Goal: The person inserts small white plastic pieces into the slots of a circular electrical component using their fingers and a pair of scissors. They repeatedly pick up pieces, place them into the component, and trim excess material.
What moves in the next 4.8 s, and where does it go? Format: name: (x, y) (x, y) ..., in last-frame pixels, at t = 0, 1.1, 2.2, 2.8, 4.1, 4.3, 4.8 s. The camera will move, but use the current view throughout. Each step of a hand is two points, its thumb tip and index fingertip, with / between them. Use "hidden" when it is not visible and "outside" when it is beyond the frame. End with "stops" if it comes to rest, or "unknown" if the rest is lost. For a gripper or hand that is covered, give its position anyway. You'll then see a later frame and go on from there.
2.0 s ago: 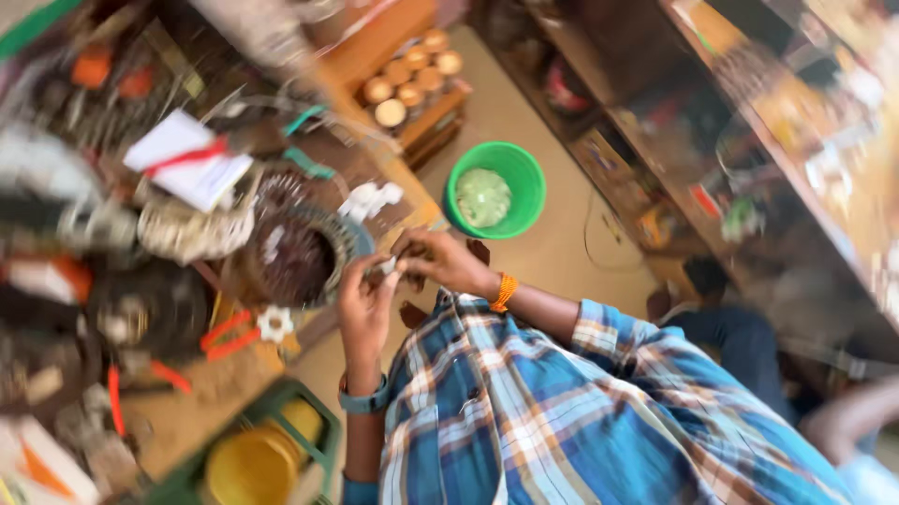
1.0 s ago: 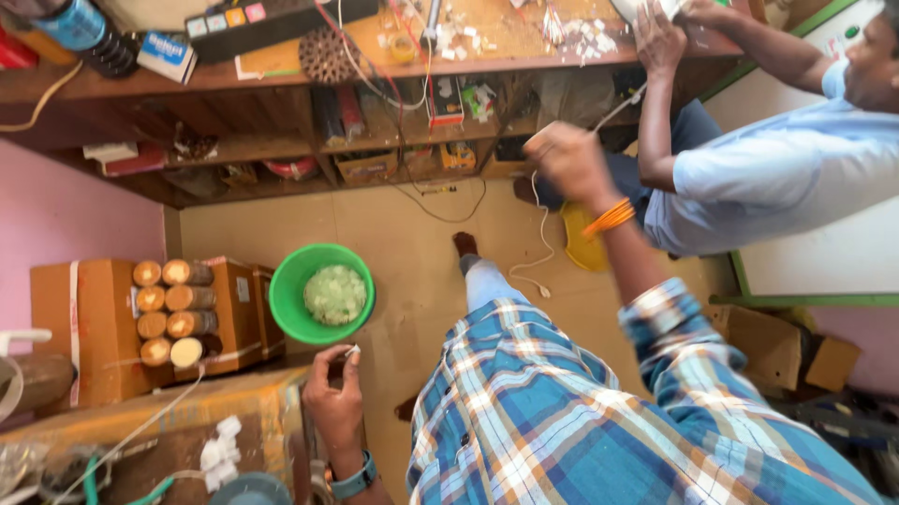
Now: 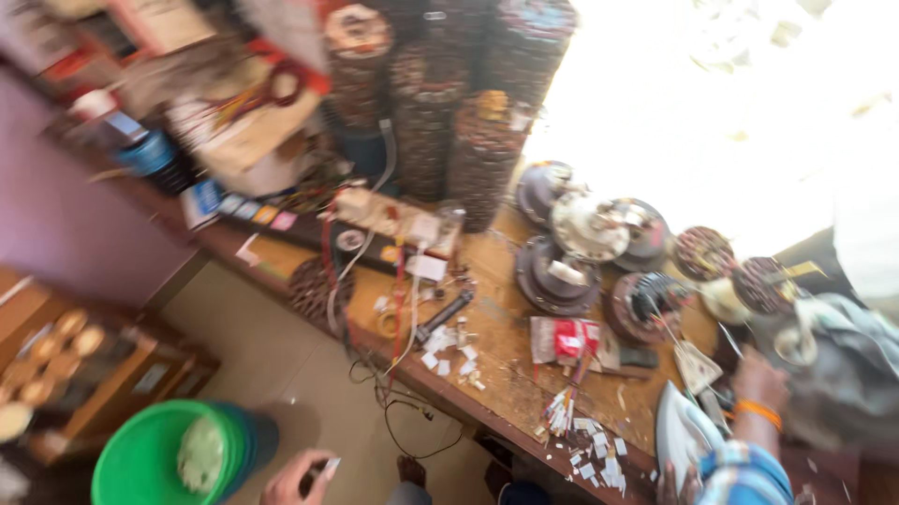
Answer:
metal scissors: (733, 345) outside outside outside outside outside outside
small white plastic piece: (332, 464) hidden outside outside outside outside outside
left hand: (330, 460)/(327, 453) outside outside outside outside outside outside
right hand: (746, 358)/(743, 338) outside outside outside outside outside outside

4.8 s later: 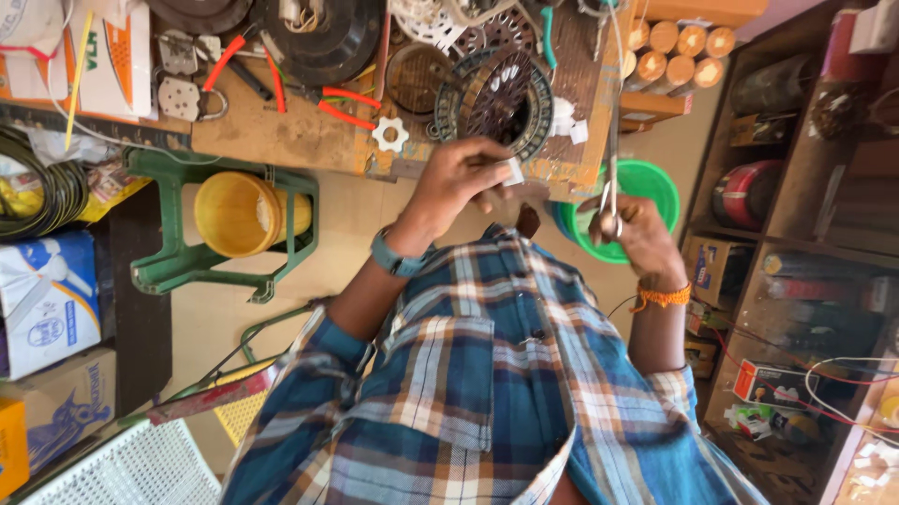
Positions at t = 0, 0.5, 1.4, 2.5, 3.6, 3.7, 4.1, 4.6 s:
metal scissors: (612, 161) (594, 73) (579, 80) stops
small white plastic piece: (513, 171) (486, 205) (488, 174) (494, 169) (498, 93) (496, 92) hidden hidden
left hand: (503, 172)/(510, 164) (480, 202)/(485, 191) (481, 171)/(479, 166) (473, 168)/(486, 168) (490, 123)/(473, 78) (490, 123)/(474, 78) (488, 125)/(474, 81) (486, 119)/(476, 93)
right hand: (584, 225)/(579, 219) (591, 114)/(598, 92) (498, 172)/(501, 162) (501, 170)/(509, 167) (505, 101)/(510, 94) (505, 100)/(510, 92) (498, 96)/(502, 88) (519, 104)/(521, 96)

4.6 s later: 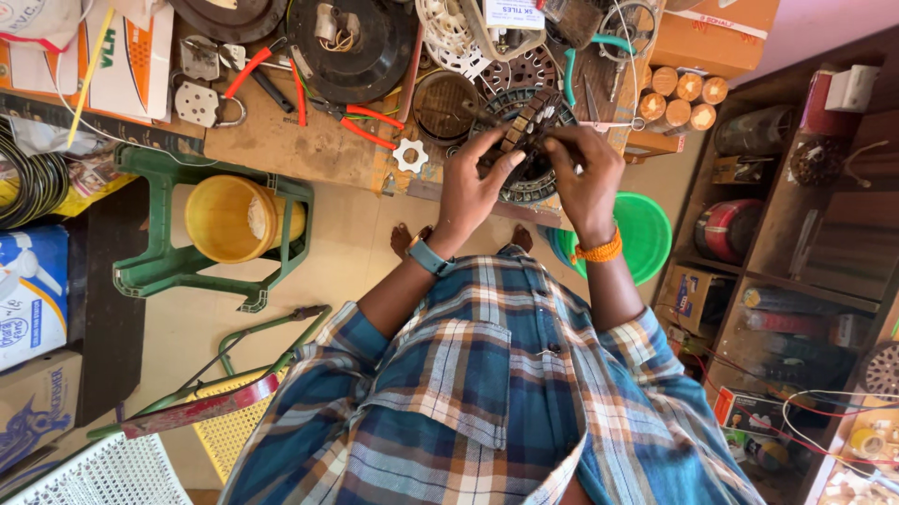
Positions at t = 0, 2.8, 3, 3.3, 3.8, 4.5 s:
small white plastic piece: hidden hidden (602, 159) (598, 172) (592, 198) (580, 245)
right hand: (553, 141)/(555, 135) (612, 134)/(607, 119) (610, 160)/(603, 143) (604, 180)/(604, 162) (625, 181)/(621, 177) (576, 253)/(575, 245)

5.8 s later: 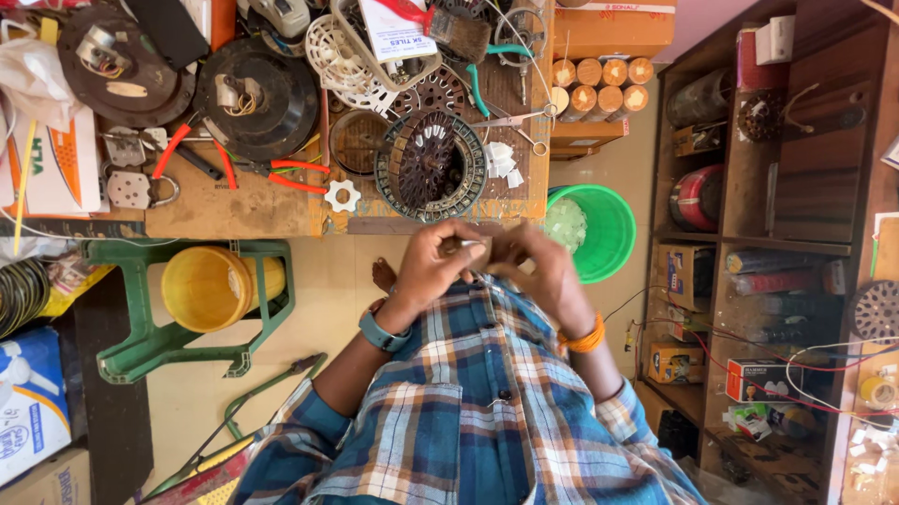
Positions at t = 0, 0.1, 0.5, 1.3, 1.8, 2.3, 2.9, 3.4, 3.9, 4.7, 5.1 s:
metal scissors: (514, 122) (514, 122) (514, 122) (539, 170) (470, 252) (450, 260) (453, 255) (490, 264) (544, 135) (525, 141) (525, 141)
small white plastic piece: (469, 244) (452, 243) (450, 243) (446, 243) (449, 206) (431, 206) (419, 208) (422, 205) (440, 241) (467, 228) (461, 222)
left hand: (480, 250)/(480, 241) (469, 249)/(469, 246) (445, 250)/(451, 241) (441, 246)/(442, 237) (439, 204)/(439, 191) (425, 203)/(438, 191) (413, 209)/(422, 201) (410, 205)/(418, 193) (433, 242)/(438, 229) (457, 235)/(458, 236) (459, 235)/(456, 218)
right hand: (503, 261)/(513, 238) (534, 215)/(545, 194) (546, 140)/(548, 106) (562, 197)/(561, 170) (505, 316)/(464, 288) (483, 322)/(448, 287) (478, 312)/(469, 297) (492, 283)/(490, 283) (551, 169)/(556, 162) (473, 231)/(478, 221) (470, 221)/(471, 215)

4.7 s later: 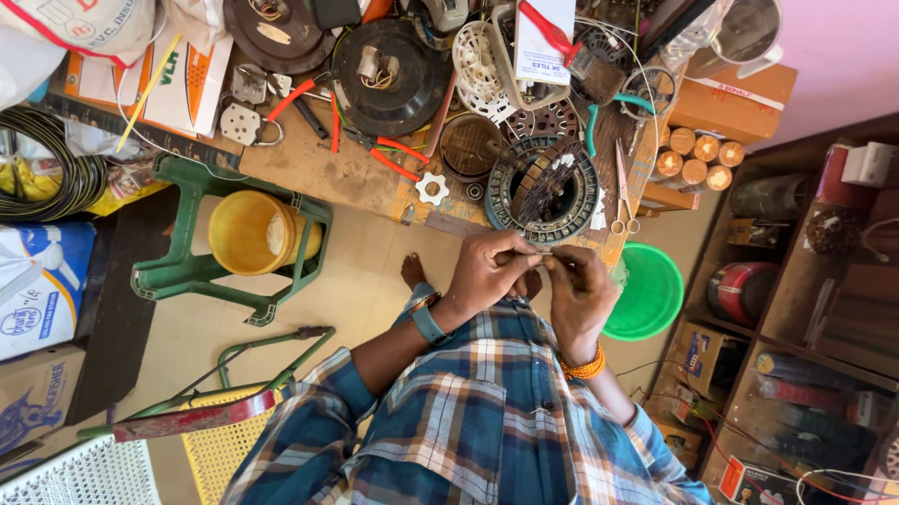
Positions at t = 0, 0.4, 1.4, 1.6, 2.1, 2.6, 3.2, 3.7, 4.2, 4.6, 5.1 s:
small white plastic piece: (545, 254) (542, 247) (550, 256) (557, 201) (556, 178) (555, 156) hidden hidden hidden hidden hidden
small white plastic piece: hidden hidden hidden hidden hidden hidden (594, 222) (591, 228) (576, 261) (580, 283) (570, 286)
left hand: (535, 258)/(534, 259) (539, 259)/(541, 242) (539, 256)/(534, 258) (529, 214)/(525, 197) (537, 188)/(541, 130) (533, 191)/(525, 146) (544, 185)/(522, 163) (555, 166)/(534, 155) (558, 264)/(564, 262) (580, 281)/(582, 272) (562, 285)/(562, 279)
right hand: (549, 258)/(558, 251) (550, 249)/(553, 243) (553, 260)/(557, 257) (559, 210)/(564, 207) (558, 167)/(561, 160) (553, 169)/(557, 160) (590, 227)/(602, 220) (587, 233)/(593, 221) (587, 262)/(587, 260) (596, 275)/(602, 277) (606, 242)/(623, 225)

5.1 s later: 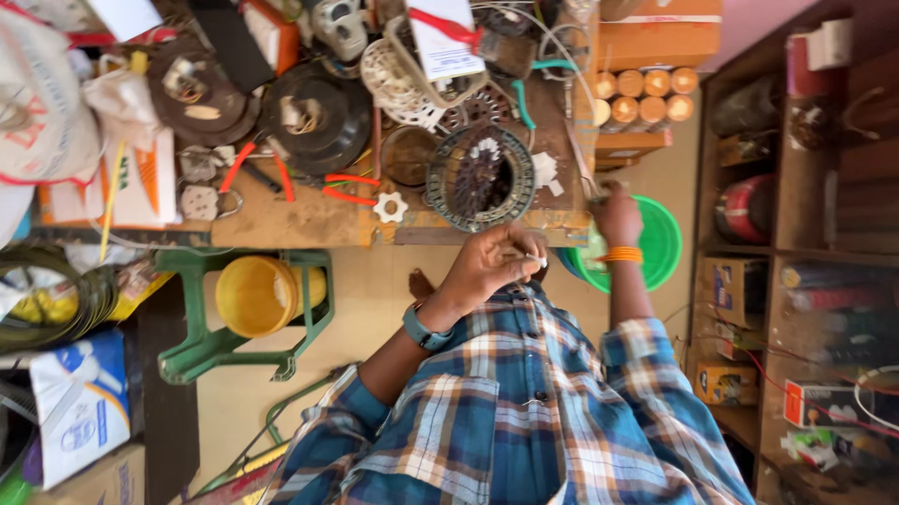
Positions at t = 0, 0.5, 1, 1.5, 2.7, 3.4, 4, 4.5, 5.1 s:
metal scissors: (583, 168) (543, 265) (515, 252) (510, 256) (568, 241) (571, 170) stops
small white plastic piece: (541, 261) (518, 211) (489, 191) (479, 200) (474, 215) (489, 253) (495, 238) (499, 231) (496, 248)
left hand: (532, 263)/(531, 257) (514, 210)/(511, 196) (485, 192)/(496, 176) (473, 199)/(482, 188) (465, 219)/(468, 203) (483, 253)/(482, 248) (491, 239)/(488, 236) (499, 243)/(498, 224) (488, 254)/(488, 257)
right hand: (586, 204)/(599, 182) (559, 322)/(526, 287) (542, 314)/(506, 286) (537, 320)/(511, 296) (558, 265)/(553, 255) (545, 224)/(539, 209) (503, 239)/(506, 223) (507, 229)/(507, 222) (497, 262)/(507, 248)

